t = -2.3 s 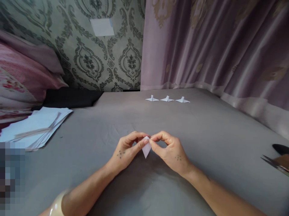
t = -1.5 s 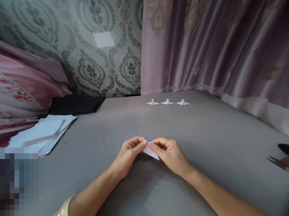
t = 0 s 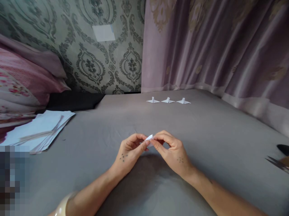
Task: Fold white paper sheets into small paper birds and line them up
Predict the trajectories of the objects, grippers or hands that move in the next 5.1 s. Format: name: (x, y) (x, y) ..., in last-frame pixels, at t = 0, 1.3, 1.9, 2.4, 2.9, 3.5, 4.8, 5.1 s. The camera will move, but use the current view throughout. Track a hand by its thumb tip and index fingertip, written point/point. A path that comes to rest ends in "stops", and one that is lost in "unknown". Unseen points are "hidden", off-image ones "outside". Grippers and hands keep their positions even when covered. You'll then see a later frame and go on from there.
left hand: (152, 142)/(149, 142) (148, 138)/(149, 144) (146, 140)/(152, 140) (147, 143)/(152, 138) (151, 138)/(151, 139) (149, 135)/(150, 138) stops
right hand: (153, 140)/(152, 143) (152, 140)/(152, 145) (156, 139)/(152, 141) (161, 140)/(155, 140) (157, 138)/(155, 138) (157, 135)/(157, 138) stops

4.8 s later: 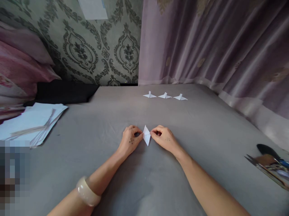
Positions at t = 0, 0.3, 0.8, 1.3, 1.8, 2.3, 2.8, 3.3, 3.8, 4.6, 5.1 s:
left hand: (143, 134)/(143, 135) (143, 134)/(143, 135) (142, 134)/(142, 134) (139, 139)/(146, 136) (139, 142)/(143, 140) (143, 134)/(142, 138) (142, 137)/(148, 133) (144, 132)/(144, 131) (140, 135)/(144, 133) (144, 138)/(148, 135) (145, 136)/(147, 137)
right hand: (152, 133)/(150, 135) (151, 133)/(150, 134) (150, 135)/(144, 134) (150, 137)/(144, 137) (154, 139)/(148, 138) (153, 134)/(149, 133) (151, 133)/(147, 129) (155, 131)/(152, 124) (152, 134)/(150, 134) (154, 140)/(150, 136) (155, 137)/(151, 138)

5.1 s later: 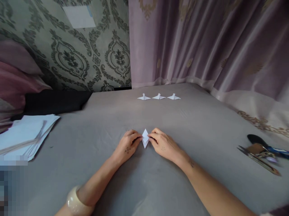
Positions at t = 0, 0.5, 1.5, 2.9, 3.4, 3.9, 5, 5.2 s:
white folded paper bird: (145, 139) (145, 138) (145, 139) (146, 138) (145, 140) (143, 135) (142, 131) (145, 134)
left hand: (141, 138)/(144, 139) (141, 136)/(143, 139) (141, 136)/(142, 139) (144, 135)/(143, 139) (145, 136)/(144, 136) (142, 133)/(137, 128) (143, 132)/(145, 134) (147, 135)/(148, 134)
right hand: (151, 138)/(147, 139) (150, 139)/(149, 139) (149, 135)/(149, 138) (153, 139)/(149, 139) (146, 138)/(148, 135) (146, 134)/(146, 131) (150, 136)/(147, 134) (149, 135)/(148, 134)

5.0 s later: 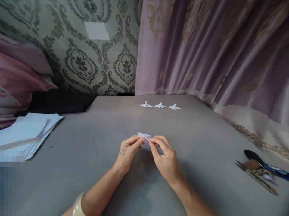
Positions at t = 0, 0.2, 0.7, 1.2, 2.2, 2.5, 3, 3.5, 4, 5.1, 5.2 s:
white folded paper bird: (144, 137) (147, 141) (150, 144) (148, 144) (149, 145) (147, 144) (149, 150) (150, 151) (150, 151) (149, 147) (149, 146)
left hand: (146, 139)/(147, 141) (149, 142)/(150, 141) (147, 145)/(150, 140) (148, 143)/(147, 143) (149, 143)/(148, 137) (150, 144)/(150, 144) (152, 147)/(154, 147) (154, 147)/(156, 150) (155, 147)/(154, 152) (150, 143)/(152, 147) (149, 142)/(151, 145)
right hand: (152, 144)/(149, 141) (151, 142)/(150, 142) (154, 140)/(148, 141) (151, 142)/(149, 142) (151, 143)/(149, 143) (151, 144)/(152, 141) (153, 144)/(153, 146) (153, 145)/(154, 148) (154, 143)/(158, 138) (157, 137)/(151, 144) (154, 139)/(150, 145)

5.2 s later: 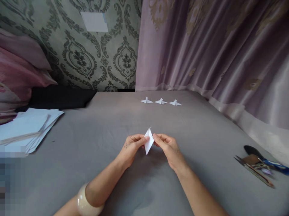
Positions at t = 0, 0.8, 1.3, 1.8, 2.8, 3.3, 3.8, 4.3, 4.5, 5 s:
white folded paper bird: (149, 141) (149, 139) (150, 139) (146, 133) (148, 133) (148, 133) (147, 133) (146, 136) (147, 137) (148, 141)
left hand: (149, 137)/(152, 140) (145, 140)/(149, 135) (149, 136)/(148, 136) (146, 134)/(146, 134) (150, 137)/(150, 137) (149, 136)/(150, 136) (149, 139)/(150, 135) (147, 136)/(149, 135) (148, 137)/(150, 135) (145, 141)/(144, 132)
right hand: (154, 134)/(151, 140) (156, 140)/(151, 136) (153, 135)/(153, 136) (152, 137)/(154, 138) (151, 137)/(148, 138) (151, 137)/(151, 136) (153, 138)/(150, 138) (152, 140)/(148, 139) stops

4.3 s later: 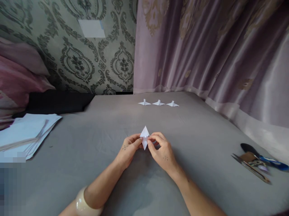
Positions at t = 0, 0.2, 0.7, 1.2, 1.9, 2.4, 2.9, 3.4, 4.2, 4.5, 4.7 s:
white folded paper bird: (144, 137) (145, 138) (146, 143) (148, 142) (147, 143) stops
left hand: (145, 138)/(148, 136) (147, 138)/(148, 136) (143, 143)/(142, 134) (144, 143)/(145, 137) (142, 141)/(146, 136) (145, 144)/(147, 138) (147, 141)/(149, 142) stops
right hand: (150, 141)/(146, 140) (150, 140)/(150, 136) (149, 141)/(147, 142) (161, 139)/(156, 135) (151, 141)/(149, 142) (158, 142)/(153, 140) (155, 144)/(149, 142) (150, 139)/(148, 143) (150, 141)/(149, 143) (150, 142)/(151, 144) (150, 142)/(152, 143)

